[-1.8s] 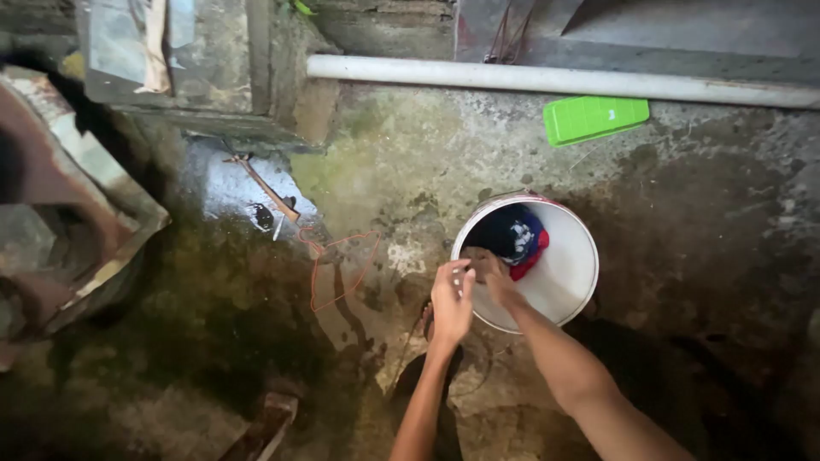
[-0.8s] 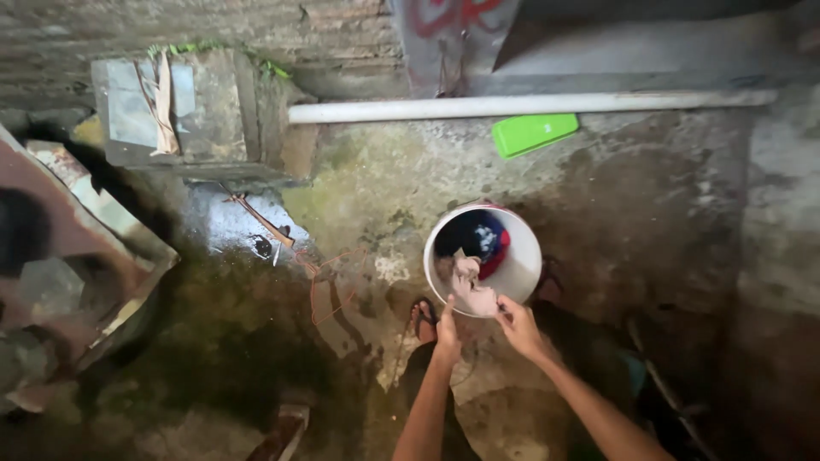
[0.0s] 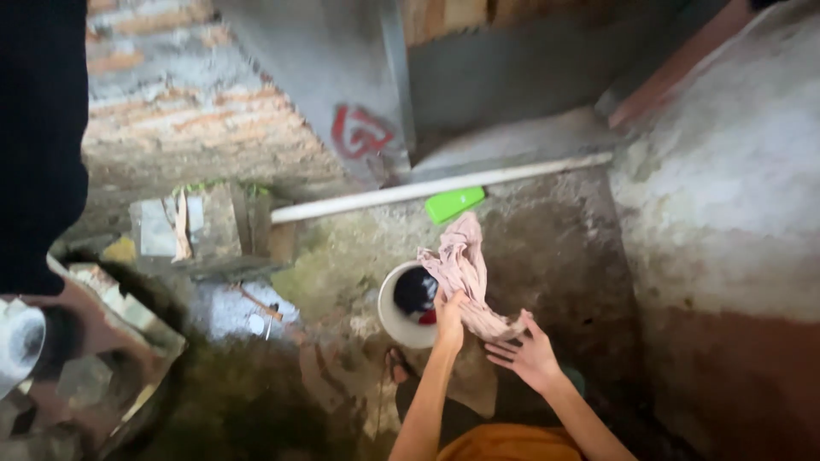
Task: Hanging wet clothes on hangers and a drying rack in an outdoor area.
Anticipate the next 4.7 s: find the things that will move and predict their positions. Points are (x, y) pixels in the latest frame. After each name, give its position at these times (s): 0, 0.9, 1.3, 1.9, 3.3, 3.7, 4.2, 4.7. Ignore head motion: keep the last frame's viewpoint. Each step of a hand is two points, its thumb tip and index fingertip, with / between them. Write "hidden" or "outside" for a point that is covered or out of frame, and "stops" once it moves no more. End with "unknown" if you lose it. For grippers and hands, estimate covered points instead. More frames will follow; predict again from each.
pale pink trousers: (466, 275) (533, 187) (534, 201) (544, 156) (599, 158) (583, 116) (595, 91) (613, 113)
left hand: (462, 291)/(456, 277) (538, 249)/(530, 211) (517, 162)/(547, 148) (570, 100)/(552, 75) (617, 156)/(604, 127) (623, 129)/(597, 104) (625, 92)/(596, 99) (619, 120)/(619, 108)
right hand: (527, 315)/(501, 324) (564, 208)/(555, 185) (567, 232)/(526, 224) (534, 240)/(537, 230) (540, 225)/(539, 206) (551, 192)/(563, 186) (563, 196)/(563, 177) (710, 149)/(602, 130)

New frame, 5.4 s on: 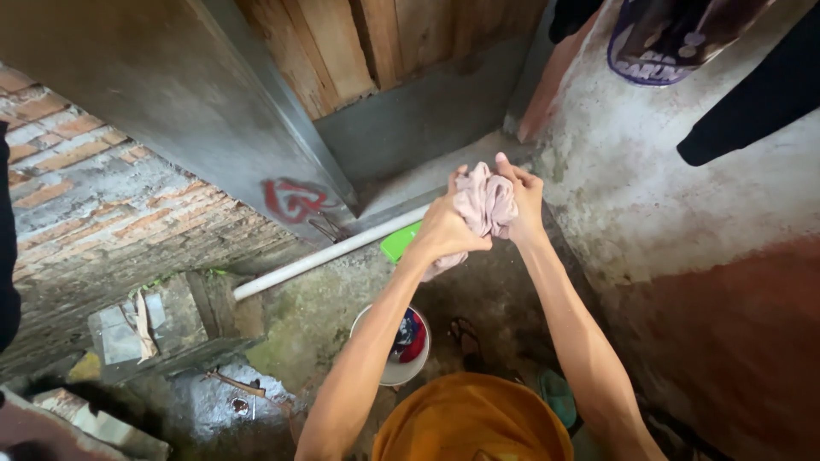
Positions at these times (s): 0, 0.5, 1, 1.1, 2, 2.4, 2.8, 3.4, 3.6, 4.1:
pale pink trousers: (483, 205) (465, 213) (464, 202) (465, 201) (479, 180) (517, 175) (535, 153) (484, 165) (470, 151) (411, 142)
left hand: (488, 244)/(483, 177) (482, 250)/(486, 201) (489, 212)/(468, 177) (487, 205)/(475, 181) (466, 226)/(460, 186) (436, 203)/(437, 189) (459, 240)/(442, 221) (432, 187)/(437, 138) (406, 168)/(385, 121) (408, 130)/(372, 83)
right hand: (501, 160)/(493, 175) (454, 217)/(462, 195) (463, 175)/(468, 190) (471, 167)/(474, 182) (545, 137)/(545, 123) (612, 80)/(610, 64) (619, 25)/outside (571, 38)/(552, 10) (591, 35)/(560, 31) (464, 123)/(463, 109)

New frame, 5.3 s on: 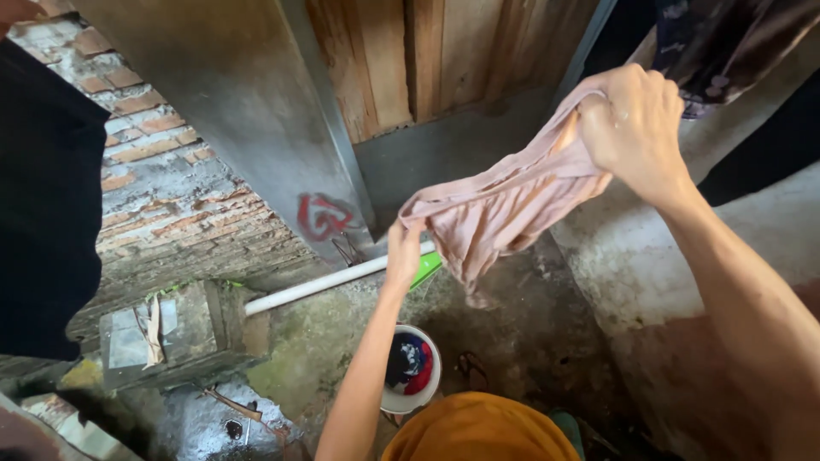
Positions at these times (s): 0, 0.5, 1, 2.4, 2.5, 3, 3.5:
pale pink trousers: (506, 199) (531, 193) (524, 198) (477, 250) (468, 260) (492, 242) (464, 240)
left hand: (422, 215)/(421, 203) (504, 276)/(465, 215) (492, 253)/(449, 240) (447, 262)/(447, 228) (438, 260)/(437, 229) (430, 268)/(411, 226) (412, 253)/(421, 237)
right hand: (600, 102)/(590, 96) (602, 98)/(558, 86) (584, 122)/(543, 103) (508, 264)/(493, 212) (506, 242)/(490, 215) (520, 177)/(502, 170) (500, 183)/(493, 161)

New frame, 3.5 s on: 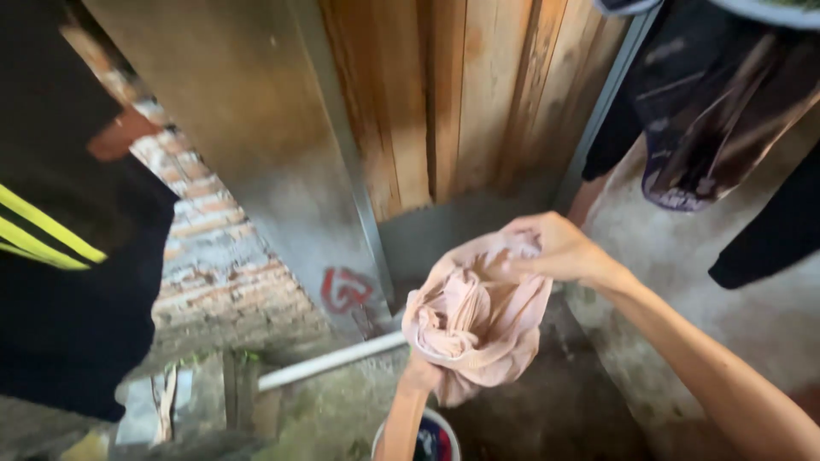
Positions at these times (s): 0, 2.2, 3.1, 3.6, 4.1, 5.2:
pale pink trousers: (477, 311) (404, 301) (449, 347) (445, 351) (457, 339) (449, 346)
white metal hanger: hidden (553, 161) (495, 333) (498, 346) (440, 314) (442, 305)
left hand: (427, 322)/(436, 306) (365, 330)/(371, 287) (437, 348)/(429, 311) (426, 348)/(419, 311) (415, 345)/(391, 283) (409, 302)/(388, 288)
right hand: (509, 259)/(502, 238) (711, 254)/(684, 247) (563, 338)/(519, 326) (476, 362)/(466, 352) (548, 340)/(539, 320) (573, 366)/(548, 323)

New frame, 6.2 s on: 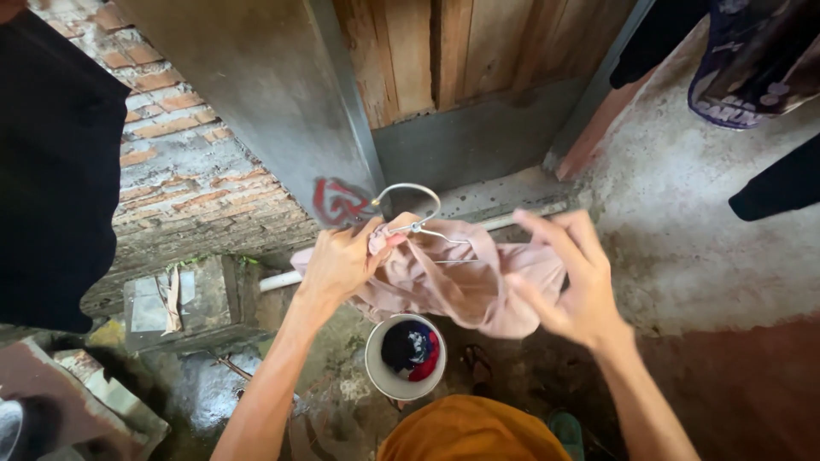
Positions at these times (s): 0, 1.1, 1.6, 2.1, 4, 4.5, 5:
pale pink trousers: (448, 279) (497, 269) (484, 269) (475, 260) outside outside outside
white metal hanger: (429, 238) (502, 220) (530, 219) (514, 208) hidden hidden hidden
left hand: (399, 242)/(380, 220) (425, 231)/(414, 234) (430, 226)/(408, 232) (424, 217)/(397, 227) (524, 56)/(506, 26) (594, 108)/(606, 73) (571, 156)/(580, 123)
right hand: (511, 280)/(511, 228) (638, 223)/(633, 229) (599, 238)/(591, 213) (582, 254)/(598, 242) unknown

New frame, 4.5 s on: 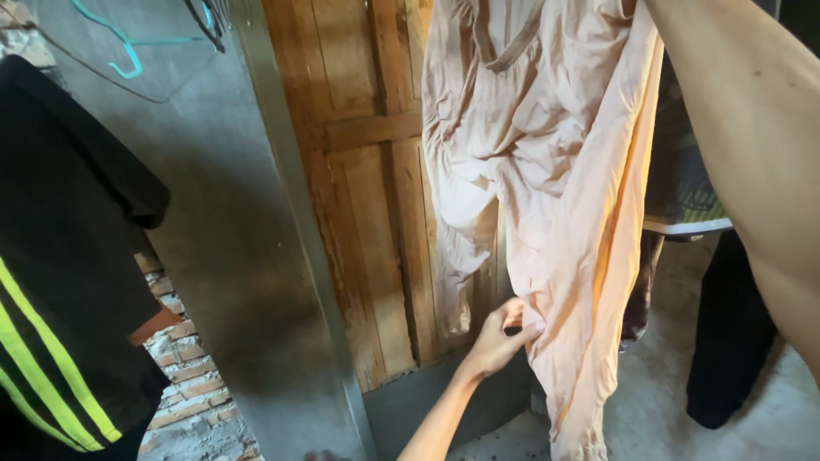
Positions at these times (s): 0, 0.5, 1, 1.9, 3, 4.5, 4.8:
pale pink trousers: (545, 173) (524, 201) (567, 273) (555, 399) stops
left hand: (541, 328)/(540, 303) (545, 367)/(542, 338) (551, 389)/(548, 377) outside outside outside outside

